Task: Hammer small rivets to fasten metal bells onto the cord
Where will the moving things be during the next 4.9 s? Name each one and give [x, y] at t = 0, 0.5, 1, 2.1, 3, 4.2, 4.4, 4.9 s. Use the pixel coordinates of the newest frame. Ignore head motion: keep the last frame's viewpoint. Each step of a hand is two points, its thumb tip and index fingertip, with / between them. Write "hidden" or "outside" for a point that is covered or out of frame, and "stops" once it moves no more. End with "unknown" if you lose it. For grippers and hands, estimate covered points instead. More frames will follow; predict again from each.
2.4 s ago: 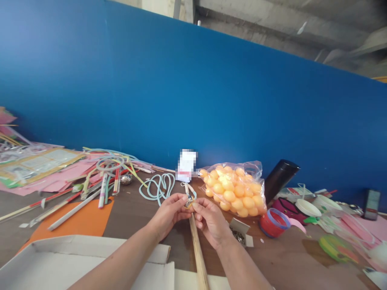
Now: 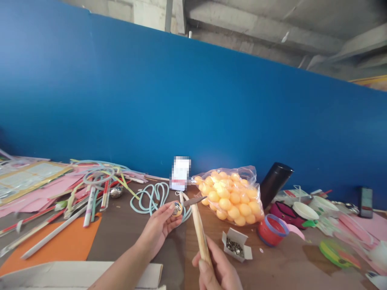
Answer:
wooden-handled hammer: [200, 228] [194, 232] stops
left hand: [175, 207]/[177, 203] [174, 206]/[176, 206] [175, 206]/[175, 207] [175, 206]/[175, 211] stops
right hand: [202, 257]/[200, 234] [200, 258]/[195, 239] [196, 264]/[194, 241] [200, 253]/[197, 236] [202, 251]/[198, 236] [202, 253]/[198, 236] stops

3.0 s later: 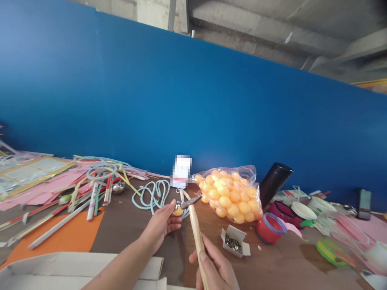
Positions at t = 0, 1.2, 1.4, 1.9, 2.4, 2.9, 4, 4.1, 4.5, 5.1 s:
wooden-handled hammer: [196, 228] [195, 229] [197, 228] [196, 228] [193, 231] [187, 242] [183, 255] stops
small orange ball with shiny metal studs: [178, 209] [178, 211] [178, 211] [179, 210] [176, 210] [172, 204] [176, 207] [177, 206] stops
left hand: [177, 202]/[178, 208] [178, 203]/[179, 209] [178, 204]/[178, 210] [179, 204]/[179, 207] [177, 204]/[177, 205] [171, 200]/[171, 202] [175, 201]/[175, 203] [175, 201]/[176, 204] stops
right hand: [202, 246]/[198, 232] [202, 248]/[198, 232] [202, 248]/[198, 232] [201, 250]/[197, 233] [200, 251]/[195, 234] [190, 260]/[187, 248] [217, 244]/[213, 242] [223, 244]/[219, 242] [235, 244]/[230, 242] [237, 239]/[235, 245]

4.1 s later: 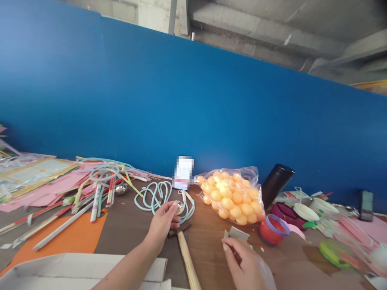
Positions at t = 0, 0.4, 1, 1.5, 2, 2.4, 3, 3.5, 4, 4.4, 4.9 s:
small metal rivet: hidden hidden hidden hidden hidden [239, 240] [232, 241] [224, 244] [223, 249] [221, 250] [201, 242]
right hand: [226, 246]/[223, 244] [238, 246]/[233, 244] [240, 241]/[238, 247] [240, 241]/[239, 248] [243, 244]/[241, 250] [241, 240]/[242, 245] [233, 242]/[234, 245] [226, 247]/[227, 252] [225, 248]/[226, 253] [224, 250]/[221, 253] [204, 242]/[203, 244]

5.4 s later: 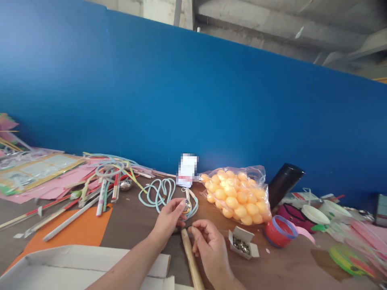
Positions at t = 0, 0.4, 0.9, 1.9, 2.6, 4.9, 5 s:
wooden-handled hammer: [190, 254] [190, 254] [190, 254] [190, 254] [190, 254] [201, 246] [206, 238]
small orange ball with shiny metal studs: [187, 207] [194, 212] [195, 215] [196, 217] [196, 217] [184, 205] [184, 205]
small metal rivet: [192, 226] [198, 218] [198, 218] [199, 219] [199, 219] hidden hidden
left hand: [187, 201]/[187, 201] [193, 207]/[196, 207] [195, 209]/[197, 211] [196, 210]/[196, 214] [196, 211]/[197, 214] [183, 201]/[183, 203] [183, 201]/[183, 203]
right hand: [194, 228]/[194, 229] [201, 221]/[199, 222] [200, 219]/[200, 222] [202, 220]/[202, 222] [203, 221]/[202, 223] [208, 270]/[208, 265] [207, 262]/[208, 259]

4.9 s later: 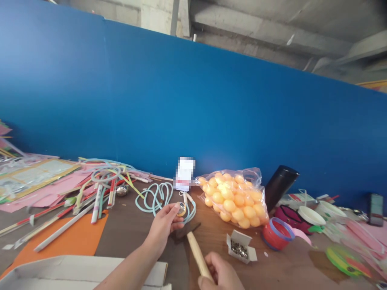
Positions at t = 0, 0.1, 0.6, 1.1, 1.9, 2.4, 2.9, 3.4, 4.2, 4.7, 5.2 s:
wooden-handled hammer: [197, 251] [202, 243] [201, 239] [206, 235] [204, 237] [201, 239] [205, 236] [204, 236] [204, 237] [206, 234] [205, 238]
small orange ball with shiny metal studs: [181, 209] [181, 209] [184, 214] stops
left hand: [180, 205]/[180, 207] [179, 205]/[179, 207] [185, 209]/[184, 209] [185, 208]/[184, 214] [185, 208]/[185, 216] stops
right hand: [205, 276]/[205, 271] [204, 268]/[205, 264] [201, 257]/[202, 240] [204, 254]/[204, 238] [203, 255]/[204, 239] [202, 258]/[203, 239] [203, 255]/[204, 237] stops

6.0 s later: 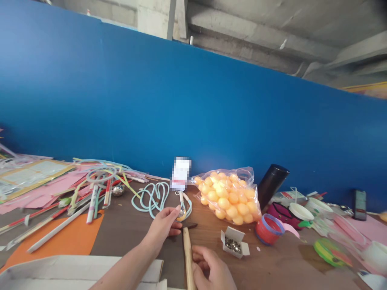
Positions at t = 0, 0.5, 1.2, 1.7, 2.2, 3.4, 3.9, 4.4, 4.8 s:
small metal rivet: hidden hidden hidden hidden hidden hidden [232, 237] [225, 235] [208, 245]
right hand: [197, 264]/[192, 248] [231, 241]/[227, 237] [233, 241]/[229, 246] [234, 242]/[231, 247] [232, 242]/[230, 246] [235, 243]/[233, 247] [236, 239]/[233, 238] [226, 237]/[226, 234] [209, 244]/[209, 245]

